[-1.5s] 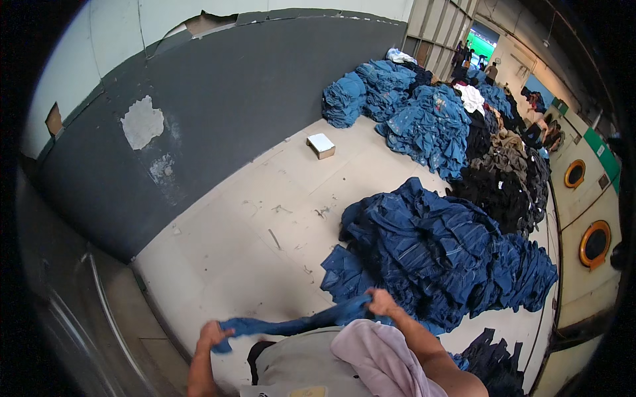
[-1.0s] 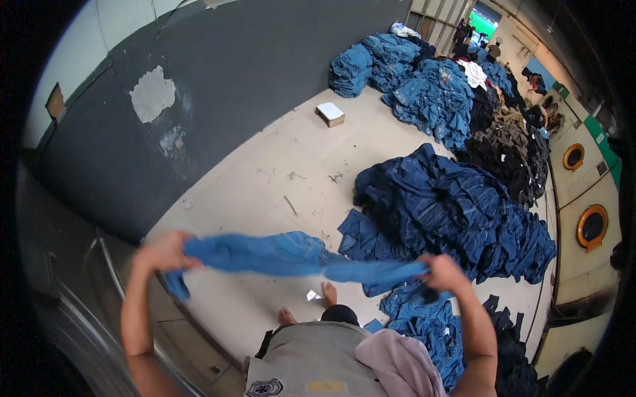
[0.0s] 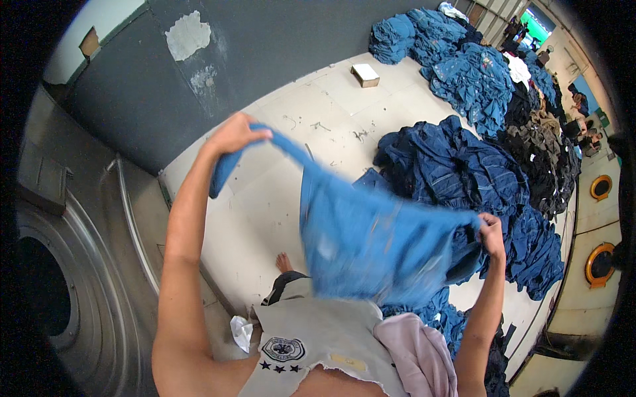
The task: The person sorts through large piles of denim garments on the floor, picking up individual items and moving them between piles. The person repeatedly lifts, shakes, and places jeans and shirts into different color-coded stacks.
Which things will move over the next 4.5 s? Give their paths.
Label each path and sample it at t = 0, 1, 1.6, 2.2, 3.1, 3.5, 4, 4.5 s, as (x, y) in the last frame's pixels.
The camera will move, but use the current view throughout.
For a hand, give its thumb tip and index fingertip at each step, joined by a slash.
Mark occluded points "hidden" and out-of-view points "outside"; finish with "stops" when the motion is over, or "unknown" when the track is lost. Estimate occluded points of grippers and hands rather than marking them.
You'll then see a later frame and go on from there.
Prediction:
light blue jeans: (363, 238) (306, 231) (366, 245) stops
pink towel: (417, 355) (417, 355) (417, 355) (417, 355) outside (526, 330) (239, 222) (239, 222)
left hand: (269, 135)/(255, 138) (206, 247)/(203, 236) (223, 297)/(222, 282) (298, 202)/(301, 200) (366, 230)/(362, 229) (393, 243)/(393, 240) (507, 221)/(517, 218) (486, 216)/(504, 210)
right hand: (477, 218)/(475, 225) (396, 247)/(396, 233) (349, 325)/(357, 321) (327, 338)/(329, 336) outside (481, 316)/(481, 293) (430, 305)/(427, 302) (411, 290)/(407, 296)

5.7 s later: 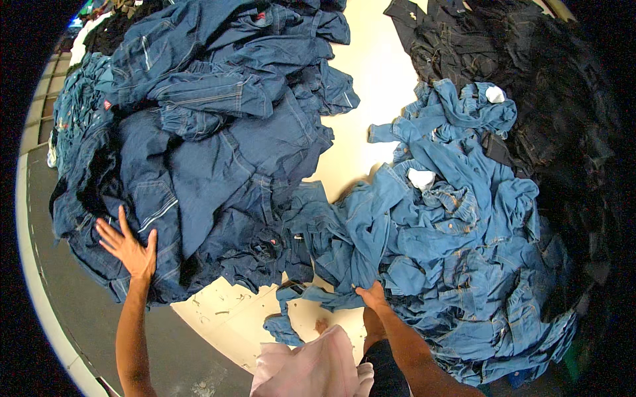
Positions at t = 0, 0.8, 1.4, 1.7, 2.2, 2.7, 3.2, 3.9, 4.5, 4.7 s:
bunch of light blue jeans: (350, 238) outside (518, 338) (526, 327) hidden hidden hidden hidden hidden hidden
light blue jeans with white tag: hidden hidden hidden (524, 341) (550, 367) outside (388, 395) outside outside outside
left hand: (153, 227)/(118, 208) (187, 299)/(159, 284) (272, 356)/(266, 348) (331, 370)/(330, 359) outside/(422, 391) outside outside outside outside outside
right hand: (354, 290)/(367, 284) outside (468, 388)/(476, 386) (506, 375)/(511, 373) (552, 387)/(560, 378) outside outside outside (531, 392)/(540, 383) unknown

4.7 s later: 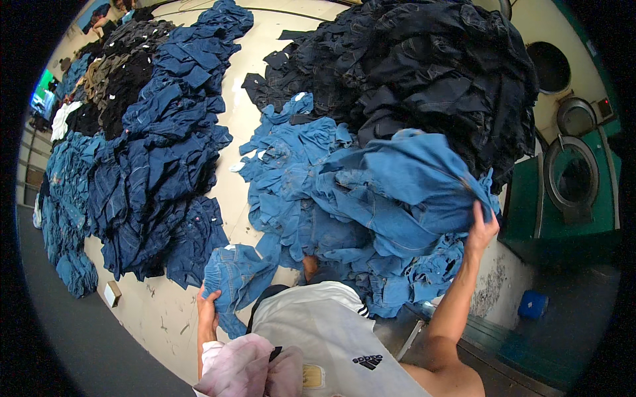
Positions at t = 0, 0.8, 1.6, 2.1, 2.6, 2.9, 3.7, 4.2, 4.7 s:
light blue jeans with white tag: (238, 273) (246, 282) (255, 281) (249, 257) (224, 284) (235, 296) (198, 356) (209, 335) (213, 309)
light blue jeans: (417, 189) (368, 202) (387, 211) (392, 181) (258, 162) (249, 277) (183, 341) (202, 318) (223, 308)
left hand: (220, 294)/(215, 278) (232, 302)/(227, 292) (246, 300)/(241, 291) (231, 282)/(224, 275) (199, 331)/(191, 321) (237, 354)/(233, 339) (168, 391)/(155, 379) (224, 361)/(210, 356) (269, 367)/(271, 367)
right hand: (477, 203)/(476, 199) (363, 213)/(374, 205) (410, 217)/(416, 203) (482, 116)/(496, 101) (262, 181)/(250, 160) (243, 297)/(233, 286) (174, 372)/(168, 365) (235, 325)/(220, 314) (317, 289)/(317, 285)

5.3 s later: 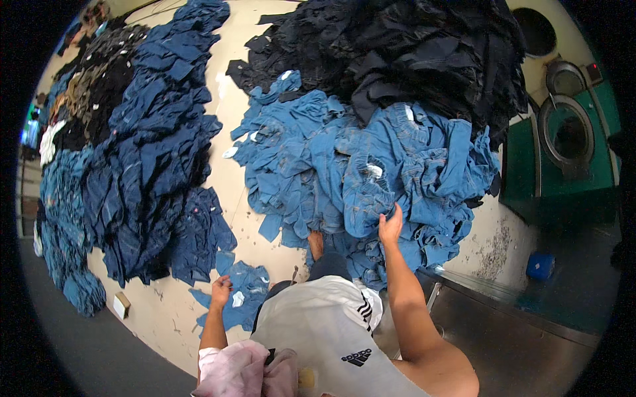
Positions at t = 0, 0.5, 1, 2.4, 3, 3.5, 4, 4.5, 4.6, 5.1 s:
light blue jeans: (370, 194) (303, 221) (283, 251) (248, 280) (257, 285) (278, 271) (284, 268) (249, 257) (254, 259) (261, 285)
light blue jeans: hidden (426, 169) (423, 168) (247, 235) (251, 237) (246, 248) (239, 274) (199, 310) (207, 311) (224, 328)
light blue jeans: hidden hidden (369, 153) (361, 158) (336, 155) (290, 206) (256, 219) (225, 282) (229, 284) (236, 293)
left hand: (228, 279)/(229, 275) (311, 209)/(302, 215) (270, 254)/(262, 243) (246, 264)/(235, 263) (259, 266)/(257, 262) (251, 258)/(253, 258) (245, 287)/(248, 286) (223, 326)/(212, 314) (230, 328)/(226, 317) (238, 352)/(237, 353)
right hand: (383, 213)/(396, 205) (314, 247)/(312, 237) (425, 179)/(431, 166) (386, 147)/(391, 137) (335, 164)/(338, 167) (340, 209)/(337, 210) (264, 223)/(257, 210) (257, 345)/(222, 317) (241, 329)/(223, 313) (233, 326)/(230, 315)

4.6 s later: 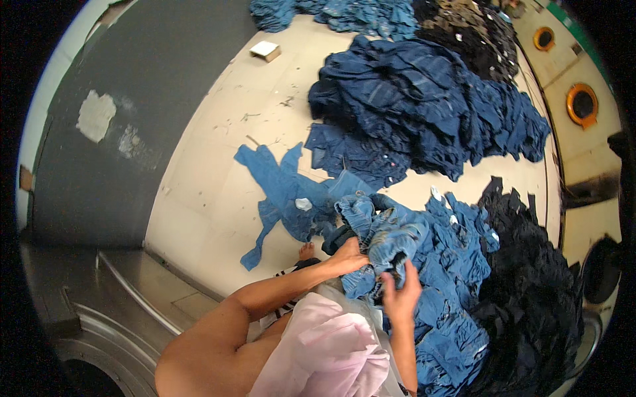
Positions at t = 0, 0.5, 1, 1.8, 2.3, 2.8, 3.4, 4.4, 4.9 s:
light blue jeans: (356, 228) (321, 230) (233, 144) (292, 192) stops
light blue jeans: (358, 210) (323, 218) (245, 157) (299, 201) hidden hidden hidden hidden hidden
light blue jeans: (396, 243) (361, 234) (274, 179) (310, 216) hidden hidden hidden hidden hidden
light blue jeans: hidden hidden hidden hidden (459, 342) (460, 345) (451, 346) (459, 345) (441, 332)
left hand: (376, 258)/(377, 248) (314, 245)/(304, 239) (219, 184)/(209, 174) (267, 265)/(268, 265) (345, 229)/(344, 233) (400, 267)/(397, 267) (442, 325)/(441, 324) (409, 286)/(407, 283) (430, 300)/(415, 307)
right hand: (386, 276)/(405, 260) (350, 244)/(355, 237) (247, 188)/(251, 189) (377, 343)/(376, 342) (393, 336)/(388, 334) (445, 350)/(439, 352) (425, 351)/(421, 354) (438, 355)/(445, 353) (413, 327)/(426, 323)

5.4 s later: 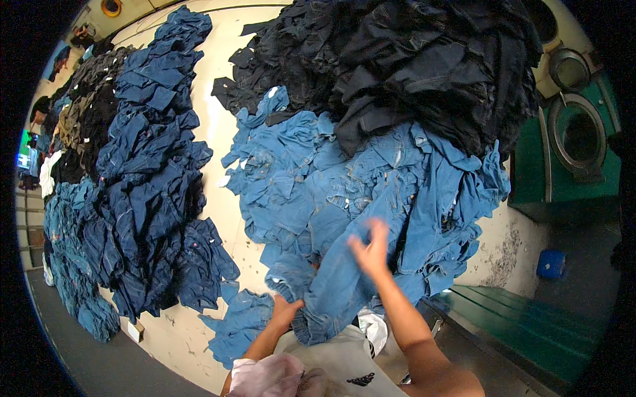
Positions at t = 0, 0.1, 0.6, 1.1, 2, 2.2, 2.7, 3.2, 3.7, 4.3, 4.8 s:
light blue jeans: (318, 293) (318, 293) (256, 307) (186, 304) (270, 331) (276, 333) (273, 323) (262, 344) (251, 364) (250, 384) outside
light blue jeans: (373, 194) (376, 193) (378, 287) (352, 224) (250, 325) (261, 327) (252, 318) (240, 342) (227, 366) (230, 387) outside
light blue jeans: hidden hidden hidden hidden (301, 209) (296, 213) (297, 230) (230, 330) (228, 364) (233, 379) outside
left hand: (305, 301)/(291, 294) (306, 308)/(296, 294) (232, 306)/(237, 300) (144, 320)/(159, 309) (257, 358)/(262, 353) (271, 362)/(275, 358) (265, 344)/(270, 338) (237, 338)/(239, 329) (253, 370)/(256, 364) (247, 389)/(250, 386) outside
right hand: (351, 242)/(370, 223) (374, 205)/(403, 200) (428, 292)/(423, 286) (331, 297)/(321, 279) (311, 208)/(316, 200) (296, 202)/(309, 189) (313, 219)/(311, 206) (285, 332)/(275, 306) (246, 378)/(224, 362) (243, 385)/(233, 365) outside

